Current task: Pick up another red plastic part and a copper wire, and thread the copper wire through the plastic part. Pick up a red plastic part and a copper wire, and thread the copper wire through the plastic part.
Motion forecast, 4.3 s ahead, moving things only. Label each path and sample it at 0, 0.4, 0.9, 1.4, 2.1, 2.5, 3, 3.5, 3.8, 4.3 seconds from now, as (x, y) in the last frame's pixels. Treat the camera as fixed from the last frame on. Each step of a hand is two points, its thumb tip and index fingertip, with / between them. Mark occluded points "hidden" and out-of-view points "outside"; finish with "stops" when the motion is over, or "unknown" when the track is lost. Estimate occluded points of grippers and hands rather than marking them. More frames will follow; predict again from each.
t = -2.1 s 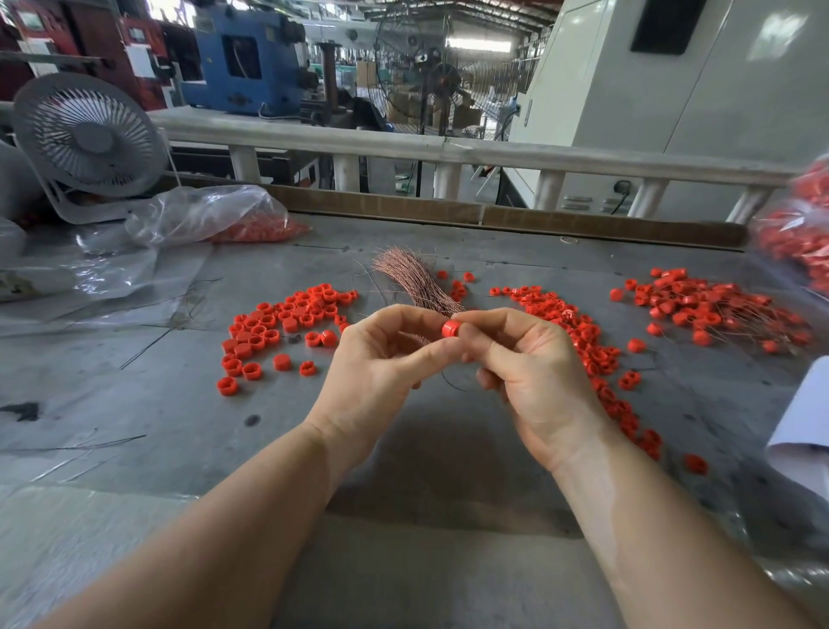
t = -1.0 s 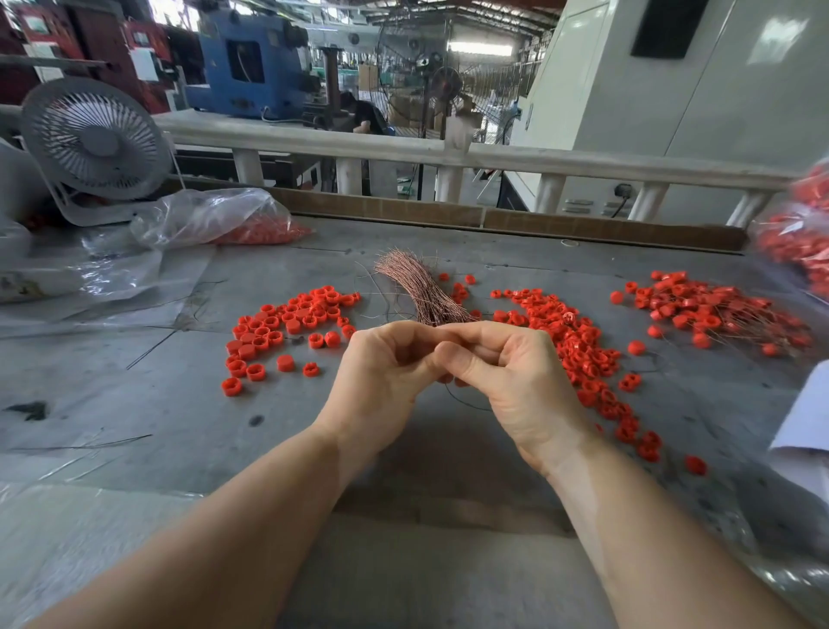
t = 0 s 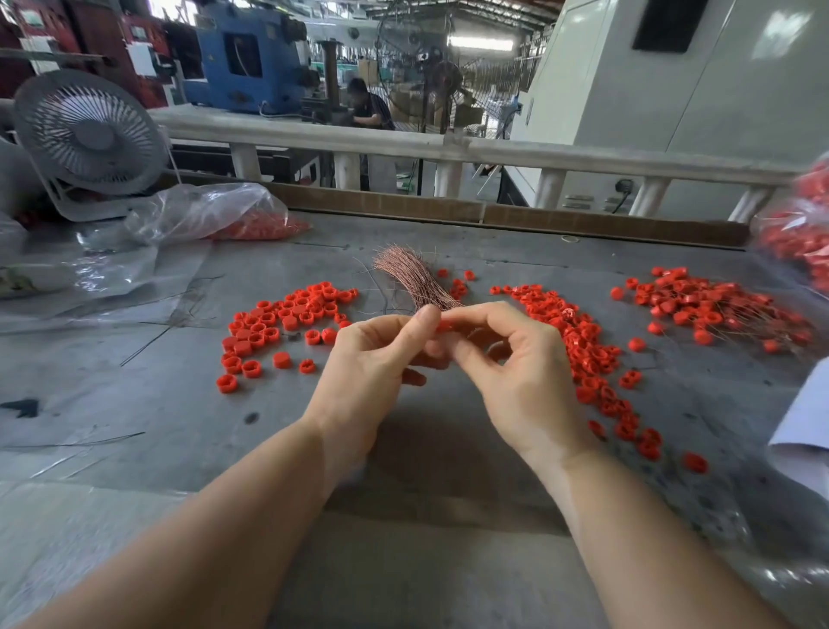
red plastic cap with copper wire: (444, 326) (444, 314) (441, 317) (443, 326) (443, 327) (432, 314) (512, 270) (637, 343) stops
left hand: (441, 313)/(460, 341) (443, 331)/(458, 328) (447, 331)/(452, 298) (447, 339)/(454, 313) (438, 346)/(435, 295) (431, 329)/(444, 313) (419, 326)/(428, 318) (434, 356)/(443, 351) (430, 361)/(440, 358) (423, 363)/(431, 348)
right hand: (434, 334)/(431, 318) (451, 321)/(443, 302) (448, 327)/(443, 307) (454, 323)/(445, 312) (449, 326)/(445, 319) (450, 326)/(445, 321) (550, 291)/(540, 295) (659, 366)/(644, 332) (618, 341)/(605, 315) (463, 364)/(449, 330)

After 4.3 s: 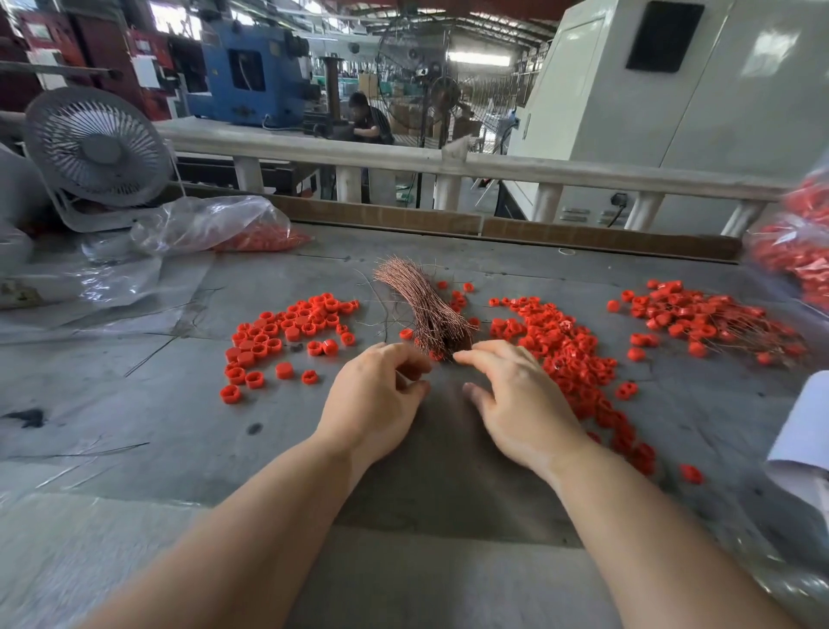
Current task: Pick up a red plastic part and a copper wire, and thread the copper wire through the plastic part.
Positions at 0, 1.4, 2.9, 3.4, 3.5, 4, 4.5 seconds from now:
hollow red plastic cap: hidden hidden (444, 368) (417, 356) (413, 354) (390, 343) (371, 336)
thin copper wire: hidden (482, 339) (487, 345) (475, 353) (472, 355) (481, 333) (478, 351)
left hand: (424, 374)/(432, 360) (364, 360)/(381, 342) (446, 354)/(448, 366) (459, 390)/(461, 392) (456, 387)/(458, 391) (389, 329)/(396, 338) (364, 319)/(372, 328)
right hand: (463, 375)/(450, 341) (471, 356)/(481, 346) (511, 308)/(503, 319) (493, 318)/(485, 329) (490, 319)/(483, 329) (494, 321)/(485, 326) (477, 356)/(470, 333)

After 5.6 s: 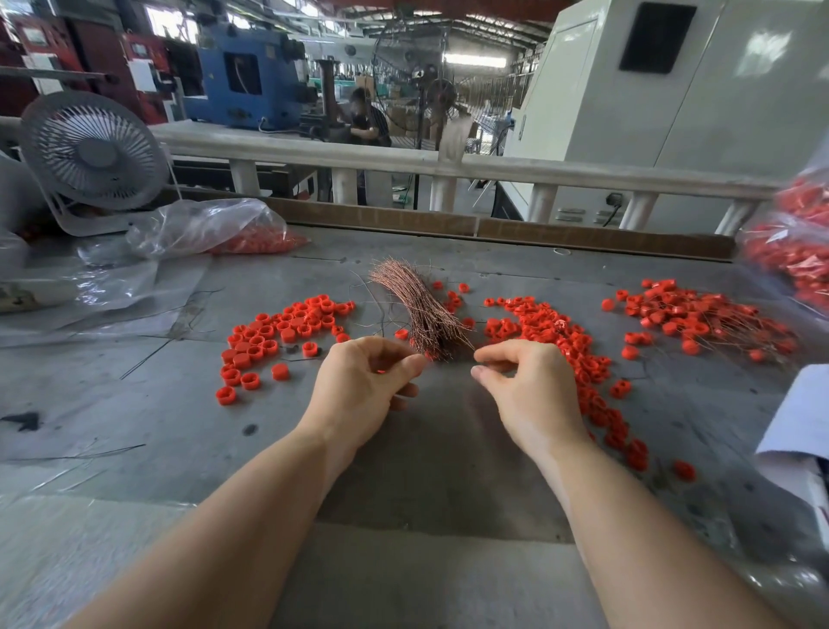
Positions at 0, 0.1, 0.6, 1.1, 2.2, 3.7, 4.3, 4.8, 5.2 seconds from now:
hollow red plastic cap: (426, 358) (427, 358) (429, 359) (423, 349) (411, 334) hidden (438, 342) (436, 338) (433, 337)
thin copper wire: (471, 353) (471, 354) (448, 367) (443, 377) (447, 360) (470, 401) (503, 304) (458, 332) (454, 336)
left hand: (421, 359)/(423, 360) (422, 360)/(422, 361) (425, 352)/(429, 364) (419, 339)/(431, 344) (402, 328)/(421, 328) (464, 387)/(468, 376) (430, 352)/(437, 333) (430, 351)/(431, 312) (430, 352)/(431, 313)
right hand: (475, 364)/(473, 352) (473, 366)/(472, 362) (440, 374)/(445, 361) (431, 394)/(443, 380) (450, 363)/(444, 358) (450, 351)/(444, 355) (517, 299)/(509, 305) (469, 330)/(457, 330) (465, 335)/(453, 332)

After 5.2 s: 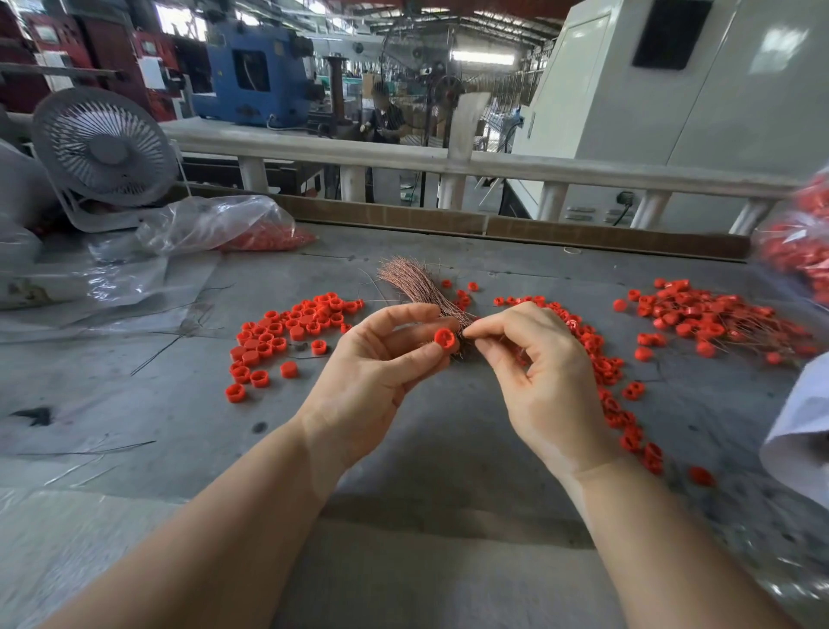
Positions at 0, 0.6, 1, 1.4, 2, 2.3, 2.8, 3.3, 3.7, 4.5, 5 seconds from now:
left hand: (441, 353)/(443, 313) (442, 356)/(448, 325) (447, 360)/(444, 338) (448, 358)/(456, 334) (450, 366)/(449, 329) (445, 362)/(449, 332) (447, 362)/(452, 333) (436, 348)/(458, 328) (437, 354)/(462, 329) (441, 356)/(465, 328) (442, 358)/(466, 338)
right hand: (476, 335)/(464, 333) (478, 333)/(466, 333) (477, 334)/(466, 331) (478, 336)/(464, 333) (474, 340)/(463, 336) (468, 345)/(458, 343) stops

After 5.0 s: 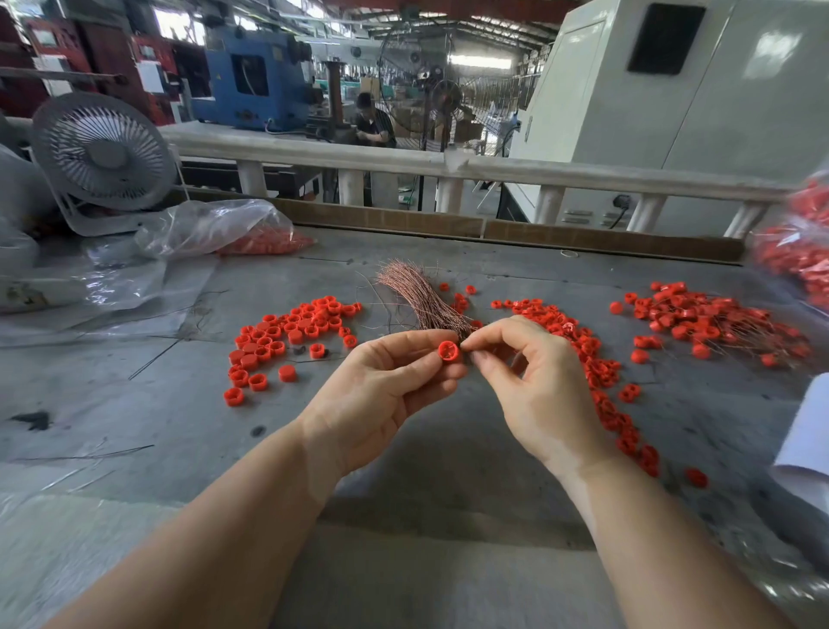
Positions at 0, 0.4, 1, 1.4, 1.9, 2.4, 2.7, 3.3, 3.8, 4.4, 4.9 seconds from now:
hollow red plastic cap: (448, 350) (450, 347) (444, 342) (443, 342) (444, 341) (443, 346) (441, 345) (441, 345) (443, 348) (442, 345) (436, 336)
left hand: (440, 361)/(464, 341) (443, 360)/(467, 343) (437, 352)/(459, 337) (435, 351)/(455, 338) (435, 353)/(457, 334) (437, 360)/(460, 339) (436, 358)/(456, 332) (435, 357)/(456, 337) (437, 366)/(456, 339) (438, 360)/(460, 338) (430, 350)/(450, 328)

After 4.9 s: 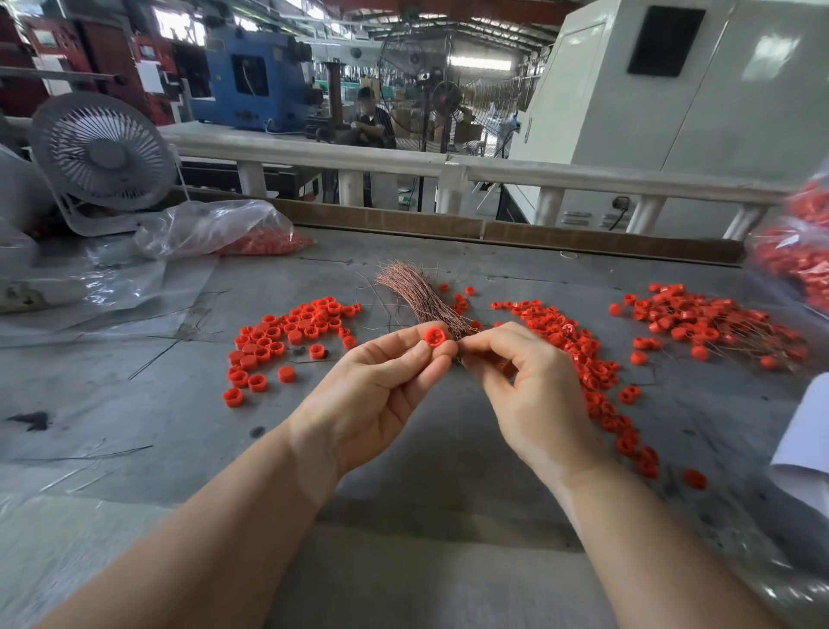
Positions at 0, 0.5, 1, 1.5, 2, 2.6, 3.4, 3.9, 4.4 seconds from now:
hollow red plastic cap: (435, 337) (433, 338) (427, 349) (434, 354) (438, 358) (442, 358) (442, 356) stops
thin copper wire: (457, 346) (451, 365) (442, 385) (442, 397) (445, 405) stops
small red plastic insert: hidden hidden hidden hidden (517, 367) (520, 370) (518, 380) (468, 344) (465, 337)
left hand: (430, 352)/(449, 329) (427, 354)/(449, 331) (422, 357)/(433, 342) (430, 362)/(442, 349) (434, 364)/(448, 352) (438, 364)/(452, 354) (437, 364)/(451, 349) stops
right hand: (464, 351)/(450, 344) (452, 373)/(438, 370) (543, 352)/(527, 341) (527, 369)/(505, 356) (538, 361)/(513, 350) (536, 360)/(518, 359) (530, 373)/(512, 363) (466, 347)/(465, 343) (464, 340)/(462, 336)

